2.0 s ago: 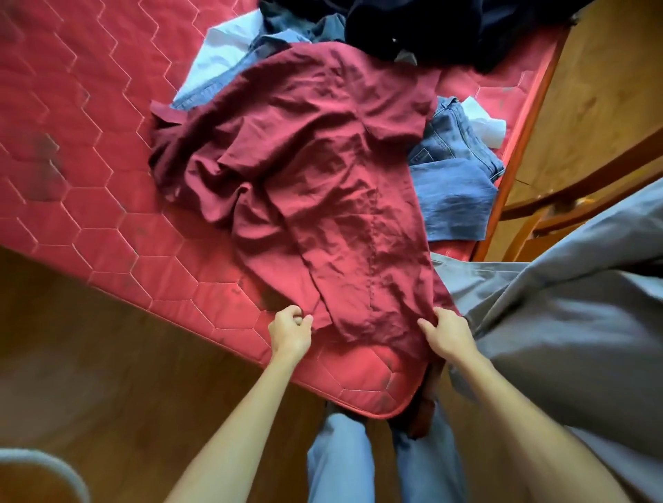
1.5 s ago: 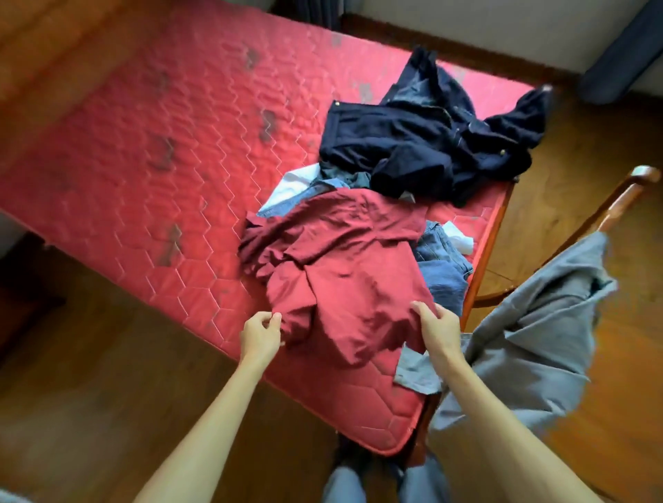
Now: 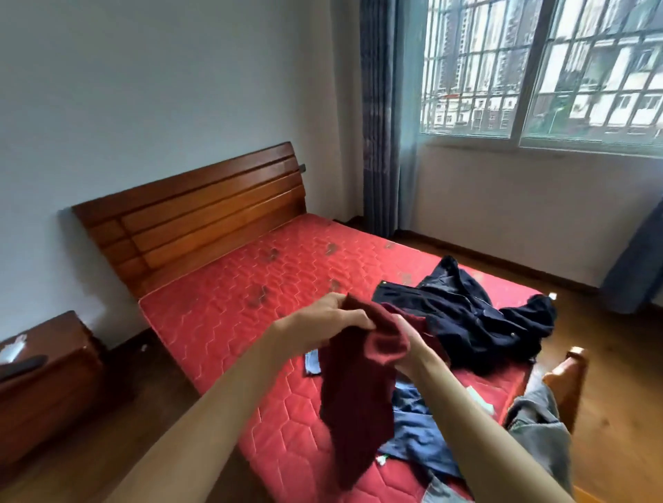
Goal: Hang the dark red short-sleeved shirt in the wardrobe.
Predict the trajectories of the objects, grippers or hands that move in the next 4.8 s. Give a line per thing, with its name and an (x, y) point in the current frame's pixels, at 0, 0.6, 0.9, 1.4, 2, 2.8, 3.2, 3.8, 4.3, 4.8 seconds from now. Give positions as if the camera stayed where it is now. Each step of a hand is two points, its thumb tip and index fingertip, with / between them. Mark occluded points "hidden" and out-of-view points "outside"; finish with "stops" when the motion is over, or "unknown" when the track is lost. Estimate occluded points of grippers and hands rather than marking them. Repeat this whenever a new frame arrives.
dark red short-sleeved shirt: (363, 384) (338, 421) (289, 408) (160, 411) (22, 448) outside outside outside outside outside
left hand: (372, 326)/(382, 325) (304, 322)/(326, 338) (252, 319)/(265, 320) (128, 312)/(137, 327) (6, 398)/(17, 391) outside outside outside outside unknown
right hand: (370, 318)/(362, 320) (339, 391)/(330, 383) (329, 394)/(313, 384) (188, 350)/(197, 370) outside outside outside outside outside outside

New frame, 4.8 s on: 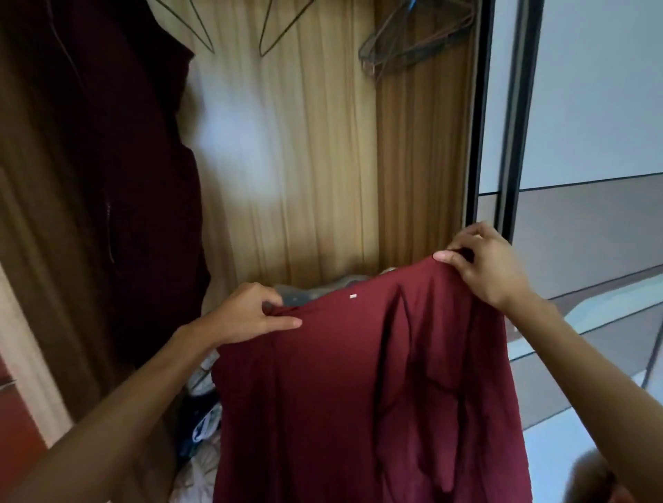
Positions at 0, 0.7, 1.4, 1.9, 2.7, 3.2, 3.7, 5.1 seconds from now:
dark red short-sleeved shirt: (368, 394) (312, 266) (222, 194) (193, 183) (240, 233) (326, 300) (366, 400) (462, 459)
blue wire hanger: (192, 23) (192, 23) (192, 23) outside (238, 77) (321, 169) (418, 262) (542, 411)
left hand: (304, 320)/(279, 328) (274, 184)/(279, 186) (178, 98)/(186, 96) (161, 96)/(168, 98) (233, 128)/(255, 151) (299, 187)/(319, 202) (388, 260)/(393, 284) (430, 312)/(462, 304)
right hand: (437, 256)/(447, 255) (289, 147)/(292, 160) (186, 13)/(181, 18) outside (305, 95)/(307, 123) (391, 217)/(382, 255) (465, 216)/(440, 224) (560, 362)/(547, 391)

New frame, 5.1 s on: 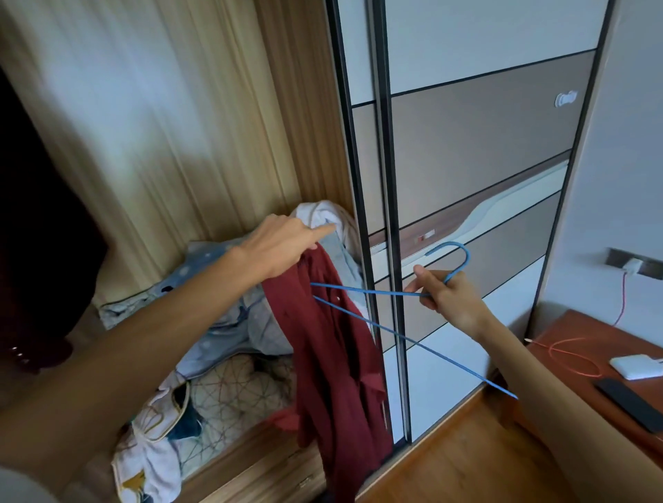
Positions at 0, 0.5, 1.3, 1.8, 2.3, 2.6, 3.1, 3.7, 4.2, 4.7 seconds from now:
dark red short-sleeved shirt: (337, 368) (316, 378) (292, 361) (310, 339) (304, 342) (299, 346) (307, 346) (334, 346) (311, 336) (319, 339)
blue wire hanger: (404, 311) (368, 320) (348, 317) (340, 250) (291, 259) (290, 264) (291, 255) (302, 241) (294, 216) (246, 193)
left hand: (299, 241)/(332, 227) (332, 254)/(314, 269) (354, 272)/(337, 289) (328, 202)/(321, 218) (279, 217)/(266, 236) (278, 228)/(265, 238) (274, 216)/(260, 236) (295, 216)/(297, 236) (303, 219)/(280, 238) (254, 201)/(245, 224)
right hand: (418, 264)/(409, 292) (360, 268)/(353, 277) (366, 243)/(353, 255) (372, 342)/(371, 320) (397, 268)/(410, 282) (419, 213)/(415, 216) (375, 212)/(374, 219) (308, 288)/(298, 258) (376, 239)/(373, 228) (422, 262)/(388, 282)

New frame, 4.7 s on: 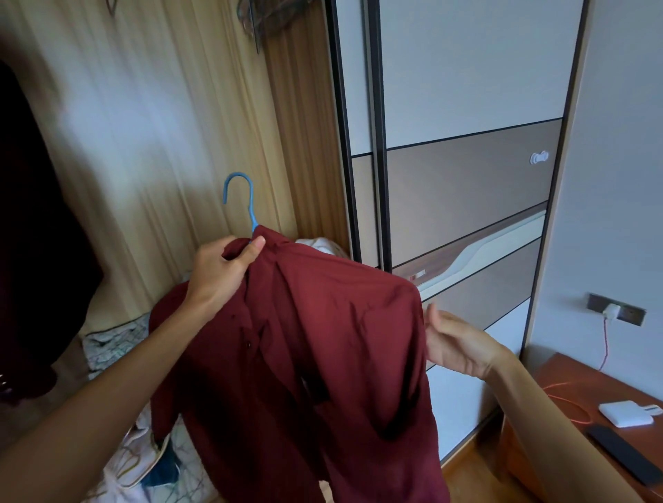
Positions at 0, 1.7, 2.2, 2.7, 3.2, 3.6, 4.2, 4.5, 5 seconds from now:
dark red short-sleeved shirt: (316, 373) (321, 351) (292, 364) (283, 371) (288, 386) (287, 387) (286, 366) (292, 364) (253, 357)
blue wire hanger: (255, 230) (231, 256) (217, 242) (238, 249) (266, 290) (290, 286) (258, 270) (258, 271) (218, 280)
left hand: (262, 238)/(251, 259) (225, 224)/(244, 248) (219, 240)/(229, 254) (243, 250)/(244, 267) (275, 270)/(269, 280) (285, 259)/(283, 275) (242, 232)/(235, 251) (245, 234)/(235, 252) (208, 249)/(200, 262)
right hand: (416, 301)/(383, 318) (424, 252)/(389, 288) (356, 344)/(378, 355) (327, 375)/(349, 374) (378, 324)/(386, 314) (322, 345)/(313, 327) (377, 284)/(394, 301) (419, 276)/(430, 300) (351, 242)/(346, 247)

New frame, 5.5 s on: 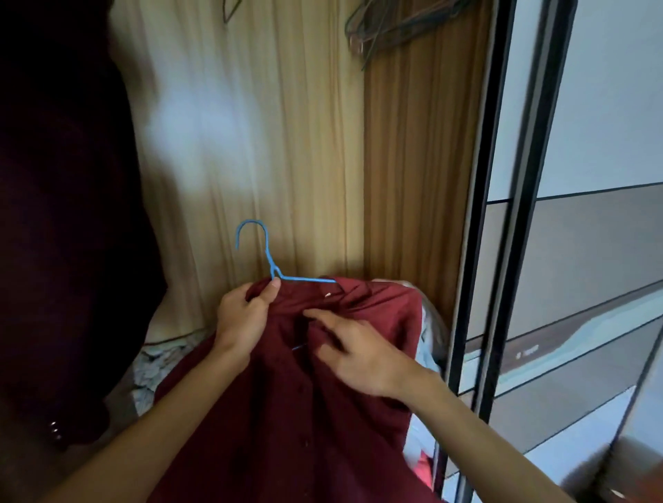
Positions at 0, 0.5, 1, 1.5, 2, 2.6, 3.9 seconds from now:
dark red short-sleeved shirt: (306, 404) (279, 365) (265, 313) (252, 212) (213, 134) (184, 87) (126, 184)
blue wire hanger: (285, 301) (238, 273) (226, 190) (194, 73) outside outside hidden
left hand: (279, 276)/(280, 285) (228, 243)/(233, 246) (262, 207)/(246, 192) (206, 93)/(198, 79) (165, 17)/outside outside (309, 307)/(318, 310)
right hand: (316, 344)/(303, 310) (337, 264)/(342, 277) (272, 210)/(279, 228) (273, 121)/(255, 129) outside outside (412, 325)/(411, 317)

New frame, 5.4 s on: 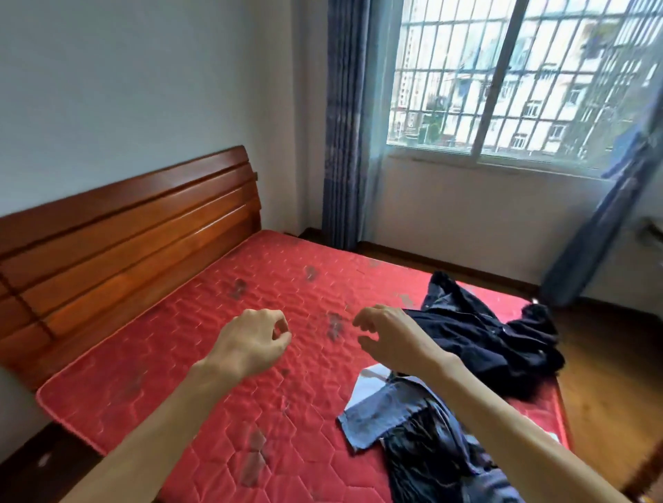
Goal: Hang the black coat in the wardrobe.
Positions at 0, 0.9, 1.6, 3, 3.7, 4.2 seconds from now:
black coat: (487, 337) (487, 337) (487, 337) (488, 318) (501, 354) (517, 359)
left hand: (290, 330)/(289, 334) (461, 346)/(460, 350) (475, 375)/(474, 373) (471, 365)/(470, 365) (489, 380)/(492, 381) (507, 327)/(504, 356)
right hand: (362, 333)/(355, 325) (524, 377)/(517, 368) (515, 404)/(514, 403) (479, 372)/(481, 372) (508, 383)/(498, 374) (549, 349)/(534, 343)

